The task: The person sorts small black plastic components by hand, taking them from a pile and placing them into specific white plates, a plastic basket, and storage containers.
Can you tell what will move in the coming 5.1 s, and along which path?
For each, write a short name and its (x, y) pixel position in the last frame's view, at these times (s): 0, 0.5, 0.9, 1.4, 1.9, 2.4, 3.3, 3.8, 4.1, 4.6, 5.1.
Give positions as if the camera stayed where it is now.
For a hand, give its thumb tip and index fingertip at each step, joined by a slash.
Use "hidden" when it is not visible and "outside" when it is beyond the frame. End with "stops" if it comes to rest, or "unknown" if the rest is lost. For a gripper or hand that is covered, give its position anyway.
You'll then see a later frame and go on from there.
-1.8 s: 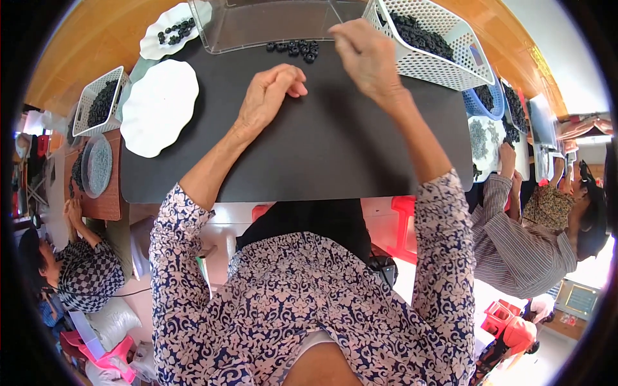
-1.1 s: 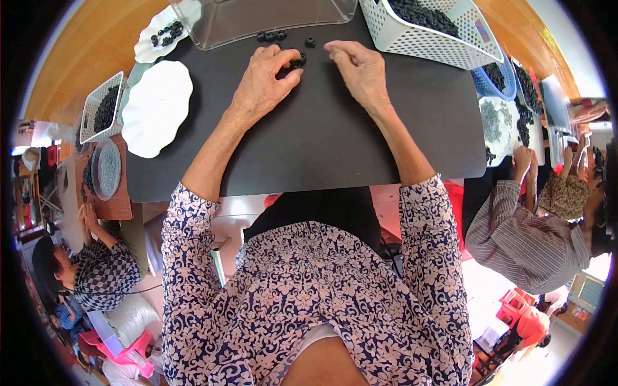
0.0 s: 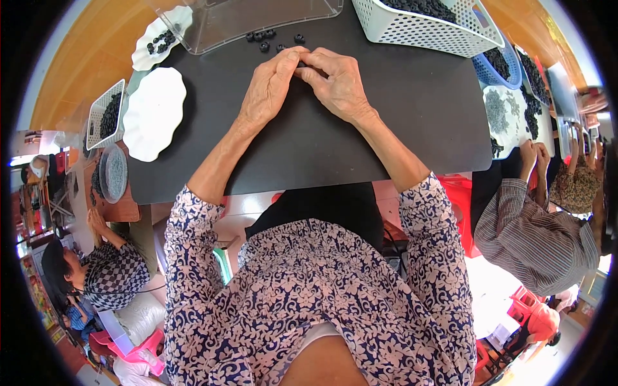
left hand: (290, 52)/(303, 54) (296, 39)/(299, 31) (308, 48)/(307, 34) (311, 52)/(308, 35) (317, 44)/(324, 45) (325, 51)/(326, 38) (304, 40)/(313, 43) (294, 57)/(292, 41) (299, 56)/(297, 41) (305, 48)/(313, 49) (300, 44)/(311, 38)
right hand: (299, 69)/(296, 58) (332, 43)/(326, 41) (308, 64)/(312, 44) (316, 62)/(313, 45) (327, 54)/(322, 40) (327, 61)/(320, 54) (315, 58)/(314, 48) (337, 36)/(325, 40) (328, 43)/(321, 46) (313, 61)/(311, 40) (312, 60)/(312, 47)

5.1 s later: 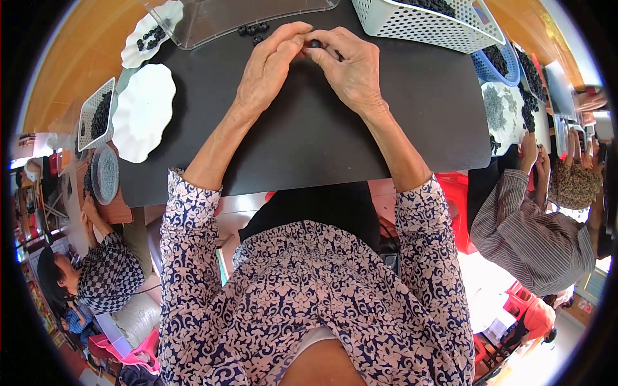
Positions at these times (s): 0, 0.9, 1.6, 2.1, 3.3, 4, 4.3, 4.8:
left hand: (297, 36)/(308, 31) (291, 44)/(293, 39) (300, 39)/(307, 32) (301, 45)/(313, 43) (283, 30)/(292, 26) (296, 45)/(297, 42) (308, 42)/(316, 35) (300, 37)/(307, 29)
right hand: (308, 53)/(309, 40) (309, 48)/(306, 40) (310, 52)/(311, 37) (306, 57)/(303, 44) (314, 41)/(311, 37) (313, 38)/(314, 34) (315, 37)/(312, 37) (307, 51)/(310, 36)

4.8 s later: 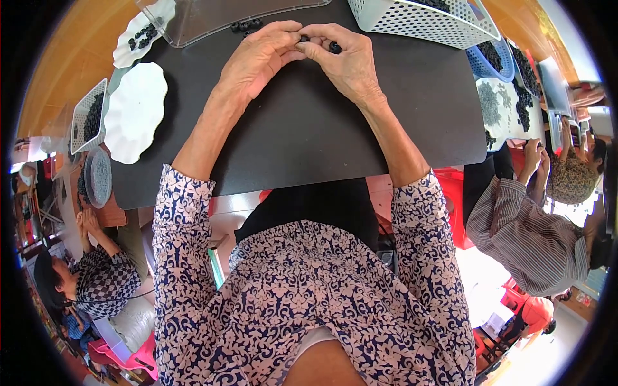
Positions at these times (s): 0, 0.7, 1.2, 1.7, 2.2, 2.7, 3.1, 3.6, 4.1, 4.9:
small black plastic component: (257, 23) (257, 23) (257, 23) (257, 23) (257, 23) (257, 23) (257, 23) (257, 23) (257, 23) (276, 21)
small black plastic component: hidden (247, 35) (269, 36) (290, 38) (295, 39) (300, 41) (304, 42) (306, 42) (333, 21) hidden
handful of black plastic components: (334, 47) (332, 50) (332, 49) (332, 48) (326, 53) (328, 50) (325, 52) (327, 51) (353, 38) hidden
left hand: (294, 33)/(301, 26) (296, 34)/(310, 33) (277, 24)/(277, 17) (286, 34)/(289, 38) (297, 34)/(304, 34) (296, 31)/(305, 37) (299, 34)/(308, 42) (298, 34)/(309, 45) (315, 53)/(322, 74) (304, 63)/(306, 76)
right hand: (301, 47)/(304, 33) (306, 48)/(304, 34) (321, 31)/(315, 36) (305, 42)/(306, 28) (297, 52)/(297, 36) (300, 43)/(301, 31) (297, 51)/(300, 34) (302, 48)/(302, 33) (330, 21)/(333, 14) (277, 26)/(275, 16)

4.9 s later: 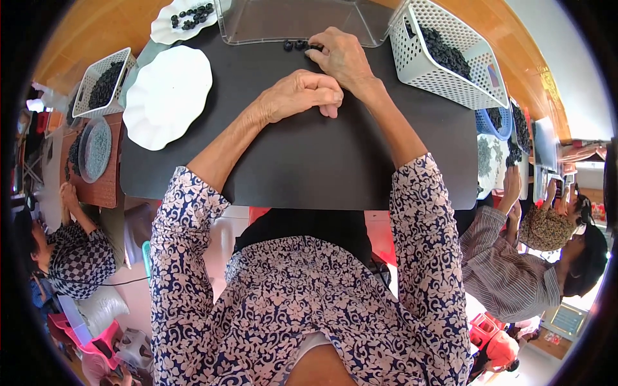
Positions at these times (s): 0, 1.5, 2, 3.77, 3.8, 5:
small black plastic component: (300, 44) (300, 44) (300, 44) (327, 63) stops
small black plastic component: (316, 46) (322, 75) (323, 68) hidden hidden hidden
left hand: (336, 95)/(334, 107) (315, 70)/(319, 86) (311, 62)/(319, 79) (313, 57)/(316, 62) (312, 57)/(317, 62) (312, 60)/(322, 58)
right hand: (314, 51)/(314, 41) (318, 81)/(319, 69) (318, 76)/(326, 60) (320, 70)/(330, 53) (319, 71)/(328, 53) (321, 73)/(321, 57)

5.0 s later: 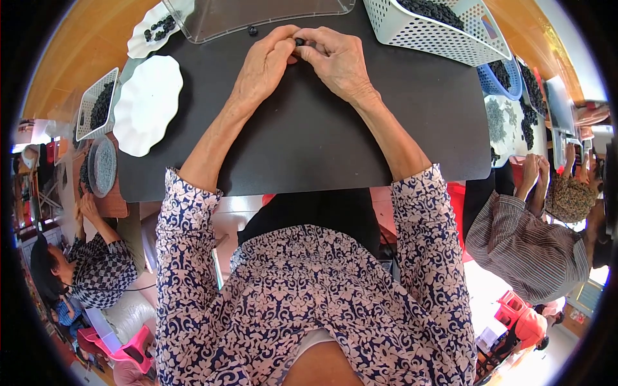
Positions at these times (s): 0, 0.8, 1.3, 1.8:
small black plastic component: (253, 31) hidden hidden (299, 40)
left hand: (289, 40)/(302, 36) (259, 28)/(258, 16) (270, 30)/(270, 25) (289, 33)/(297, 29)
right hand: (302, 51)/(299, 35) (312, 23)/(310, 42) (305, 35)/(307, 35) (295, 52)/(296, 29)

